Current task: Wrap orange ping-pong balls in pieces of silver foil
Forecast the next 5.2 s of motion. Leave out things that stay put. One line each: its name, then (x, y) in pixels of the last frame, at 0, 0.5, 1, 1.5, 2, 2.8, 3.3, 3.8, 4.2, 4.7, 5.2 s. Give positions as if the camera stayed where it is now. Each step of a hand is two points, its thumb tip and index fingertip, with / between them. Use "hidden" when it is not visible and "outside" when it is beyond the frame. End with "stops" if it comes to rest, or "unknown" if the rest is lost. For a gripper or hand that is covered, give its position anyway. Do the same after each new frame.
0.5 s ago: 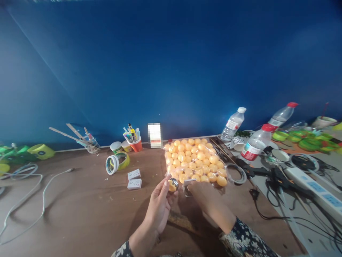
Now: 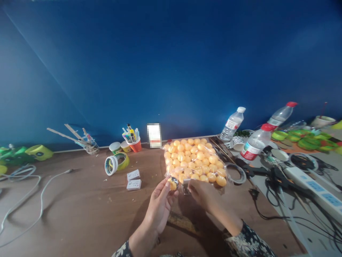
orange ping-pong ball partly covered in silver: (173, 183) (175, 185) (177, 185) (179, 186) (181, 184) stops
left hand: (171, 182)/(172, 177) (174, 184)/(173, 178) (180, 189)/(175, 178) (182, 189)/(178, 181) stops
right hand: (192, 187)/(191, 191) (186, 185)/(186, 187) (186, 185)/(185, 190) (184, 188)/(183, 192) (185, 189)/(187, 193) (185, 189)/(186, 191) (185, 189)/(187, 193) (185, 189)/(187, 193) (185, 189)/(187, 193) (186, 188)/(188, 194) (187, 188)/(188, 185)

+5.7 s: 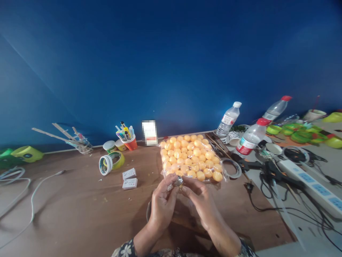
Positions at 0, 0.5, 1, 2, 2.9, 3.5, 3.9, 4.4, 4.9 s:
orange ping-pong ball partly covered in silver: (179, 182) (180, 183) (179, 182) (175, 184) (167, 183) (168, 182) (165, 180) (166, 180) (170, 183)
left hand: (177, 187)/(176, 178) (178, 189)/(179, 180) (176, 185)/(175, 175) (171, 186)/(169, 174) (162, 182)/(164, 173) (166, 182)/(166, 172) (163, 178)/(166, 175) (164, 180)/(166, 175) (169, 185)/(167, 173)
right hand: (182, 187)/(180, 178) (181, 186)/(181, 178) (183, 181)/(182, 179) (184, 183)/(184, 177) (190, 185)/(188, 189) (189, 183)/(187, 186) (188, 188)/(188, 193) (186, 182)/(184, 185) (182, 181)/(183, 185)

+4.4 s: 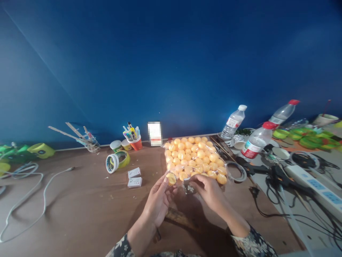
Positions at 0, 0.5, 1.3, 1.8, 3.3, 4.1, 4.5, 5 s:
orange ping-pong ball partly covered in silver: (171, 179) (175, 182) (178, 181) (176, 180) (179, 181) (182, 180) stops
left hand: (169, 179)/(171, 174) (174, 184)/(172, 173) (178, 188)/(174, 174) (173, 182)/(172, 171) (180, 187)/(176, 175) (180, 185)/(178, 174) stops
right hand: (191, 182)/(189, 185) (187, 181)/(187, 185) (185, 183)/(185, 183) (186, 182)/(187, 183) (184, 185)/(185, 188) (186, 185)/(187, 189) (186, 185)/(187, 190) (186, 186)/(187, 192)

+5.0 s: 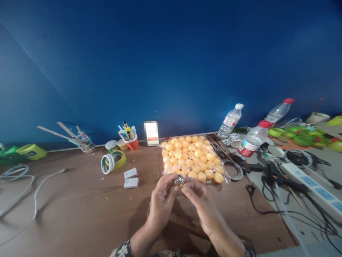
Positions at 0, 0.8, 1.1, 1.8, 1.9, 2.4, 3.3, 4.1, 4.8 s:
orange ping-pong ball partly covered in silver: (180, 181) (180, 182) (182, 183) (179, 183) (179, 183) (179, 185) (179, 184) (171, 178) (166, 181)
left hand: (177, 187)/(176, 176) (177, 188)/(178, 179) (179, 189)/(180, 180) (178, 186)/(177, 176) (177, 186)/(177, 176) (179, 190)/(178, 176) (181, 192)/(176, 173) (171, 182)/(169, 170) (166, 182)/(166, 173)
right hand: (183, 187)/(184, 193) (182, 188)/(183, 194) (183, 186)/(185, 191) (184, 183)/(183, 178) (184, 184)/(183, 179) (183, 189)/(182, 180) (185, 187)/(184, 176) (188, 182)/(182, 181) (189, 187)/(186, 190)

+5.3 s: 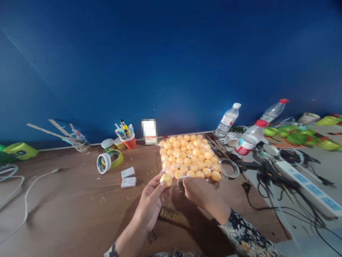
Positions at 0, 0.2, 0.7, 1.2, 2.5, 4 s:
orange ping-pong ball partly covered in silver: (166, 181) (168, 180) (167, 182) (168, 182) (174, 181) (176, 185)
left hand: (165, 181)/(166, 173) (166, 181)/(167, 174) (166, 182)/(167, 174) (167, 183)/(168, 176) (172, 182)/(171, 175) (175, 187)/(173, 177)

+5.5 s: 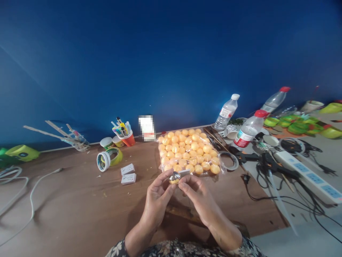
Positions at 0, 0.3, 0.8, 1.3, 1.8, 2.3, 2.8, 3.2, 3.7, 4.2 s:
orange ping-pong ball partly covered in silver: (175, 178) (175, 179) (176, 179) (176, 180) (177, 180) (177, 180) (176, 180) (167, 177) (164, 180) (166, 181)
left hand: (174, 185)/(171, 172) (174, 184)/(171, 172) (174, 185)/(172, 174) (175, 186)/(173, 175) (175, 187)/(175, 176) (177, 187)/(175, 176) (177, 185)/(174, 174) (165, 178)/(163, 169) (159, 176)/(162, 171) (161, 178)/(165, 171)
right hand: (179, 182)/(181, 187) (179, 183)/(181, 188) (180, 184)/(183, 191) (181, 186)/(184, 194) (181, 184)/(184, 193) (180, 184)/(187, 184) (179, 182)/(181, 180) (191, 166)/(190, 168) (184, 181)/(183, 185) (187, 180)/(186, 185)

